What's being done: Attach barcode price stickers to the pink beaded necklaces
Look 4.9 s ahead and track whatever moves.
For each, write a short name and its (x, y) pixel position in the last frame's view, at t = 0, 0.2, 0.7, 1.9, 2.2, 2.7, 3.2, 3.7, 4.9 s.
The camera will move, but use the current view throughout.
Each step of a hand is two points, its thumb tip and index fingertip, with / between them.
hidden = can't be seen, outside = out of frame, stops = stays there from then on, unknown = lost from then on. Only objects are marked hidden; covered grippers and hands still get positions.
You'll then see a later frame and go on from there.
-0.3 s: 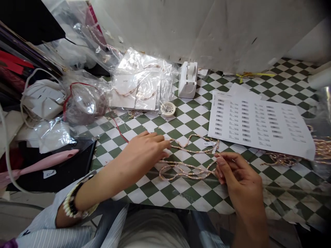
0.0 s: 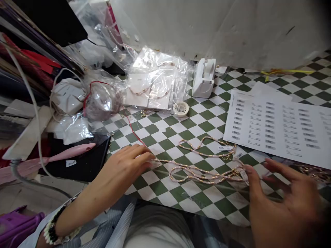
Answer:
pink beaded necklace: (181, 165) (171, 163) (184, 186) (233, 195) (234, 193) (245, 189) (232, 179) (236, 178) (236, 172)
white barcode sticker: (244, 176) (244, 176) (244, 176) (244, 176) (244, 176) (244, 176) (240, 174) (244, 176) (237, 168)
left hand: (149, 161)/(152, 161) (144, 158)/(146, 162) (178, 188)/(183, 189) (254, 207)/(245, 194) (263, 202)/(247, 187) (264, 195)/(253, 180) (214, 174)/(223, 163) (223, 170)/(220, 173) (228, 162)/(235, 168)

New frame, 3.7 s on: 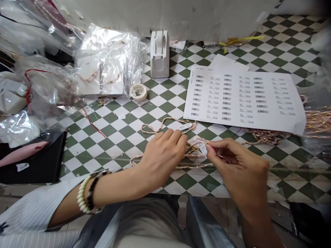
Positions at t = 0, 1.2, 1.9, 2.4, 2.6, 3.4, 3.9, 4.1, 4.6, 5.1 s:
pink beaded necklace: (192, 150) (194, 145) (192, 146) (193, 145) (193, 145) (192, 146) (192, 147) (192, 146) (189, 144) (194, 146)
white barcode sticker: (203, 148) (201, 142) (199, 145) (199, 145) (197, 145) (196, 147) (196, 147) (197, 147) (203, 148) (203, 148)
left hand: (182, 145)/(180, 149) (186, 136)/(192, 141) (188, 135)/(189, 139) (187, 135)/(189, 139) (187, 135)/(189, 139) (189, 134)/(190, 136) (188, 135)/(190, 137) (186, 135)/(189, 138) (182, 133)/(187, 134) (189, 141)/(190, 139)
right hand: (208, 144)/(208, 148) (203, 135)/(203, 135) (203, 136)/(203, 136) (203, 137)/(204, 138) (201, 139)/(201, 141) (201, 142)/(197, 140) (201, 141)/(198, 140) (202, 140)/(199, 139) (210, 132)/(207, 129) (209, 135)/(210, 137)

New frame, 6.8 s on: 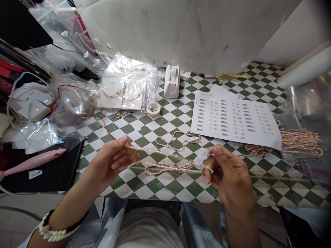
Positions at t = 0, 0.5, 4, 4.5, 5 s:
pink beaded necklace: (163, 156) (152, 160) (169, 152) stops
white barcode sticker: (201, 157) (186, 170) (198, 149) stops
left hand: (132, 137)/(115, 160) (113, 144)/(113, 135) (142, 156)/(150, 153) (141, 156)/(149, 151) (215, 209)/(221, 181)
right hand: (213, 145)/(205, 155) (202, 146)/(193, 152) unknown

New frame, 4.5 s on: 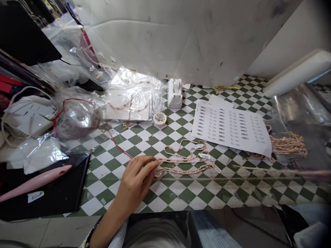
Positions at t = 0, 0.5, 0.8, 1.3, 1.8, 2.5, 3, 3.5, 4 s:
pink beaded necklace: hidden (236, 187) (204, 174) (181, 179) (172, 178) (187, 178) stops
left hand: (153, 167)/(161, 162) (241, 217)/(241, 190) (188, 171)/(188, 197) (139, 186)/(138, 192) (120, 186)/(123, 180) (225, 144)/(228, 143) (226, 143)/(224, 138) (228, 149)/(223, 141) (229, 151)/(227, 140)

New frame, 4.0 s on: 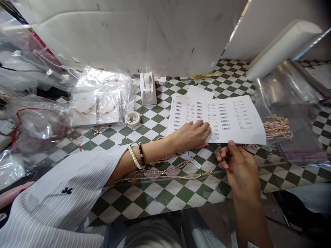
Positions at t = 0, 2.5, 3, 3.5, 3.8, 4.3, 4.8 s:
white barcode sticker: hidden hidden hidden (124, 177) (146, 171) (160, 172) (174, 185)

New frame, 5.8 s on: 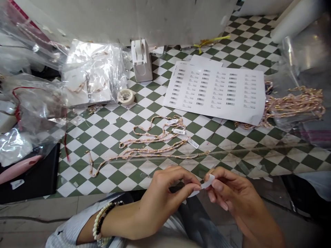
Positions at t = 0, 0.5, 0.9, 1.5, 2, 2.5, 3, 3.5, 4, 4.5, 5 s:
pink beaded necklace: (145, 156) (144, 155) (140, 156) (132, 155) (130, 155) (126, 153) (127, 153) (126, 153) (127, 155) (126, 155) (124, 156)
white barcode sticker: (203, 185) (222, 145) (190, 150) (181, 150) (182, 150) (179, 154) (178, 155) (179, 155) (177, 159) (180, 165) (184, 160)
left hand: (202, 185)/(200, 190) (190, 160)/(195, 165) (186, 167)/(190, 173) (173, 163)/(176, 166) (171, 164)/(174, 160) (169, 161)/(172, 161) (171, 164)/(174, 163) (172, 164)/(173, 164) (181, 162)/(176, 165) (184, 164)/(175, 171) (181, 158)/(178, 166)
right hand: (208, 178)/(208, 184) (234, 146)/(237, 146) (192, 148)/(188, 154) (181, 146)/(182, 158) (181, 148)/(183, 159) (177, 150)/(187, 163) (176, 150)/(179, 162) (177, 152)/(184, 165) (176, 150)/(184, 161) (184, 149)/(193, 147) (186, 146)/(186, 143)

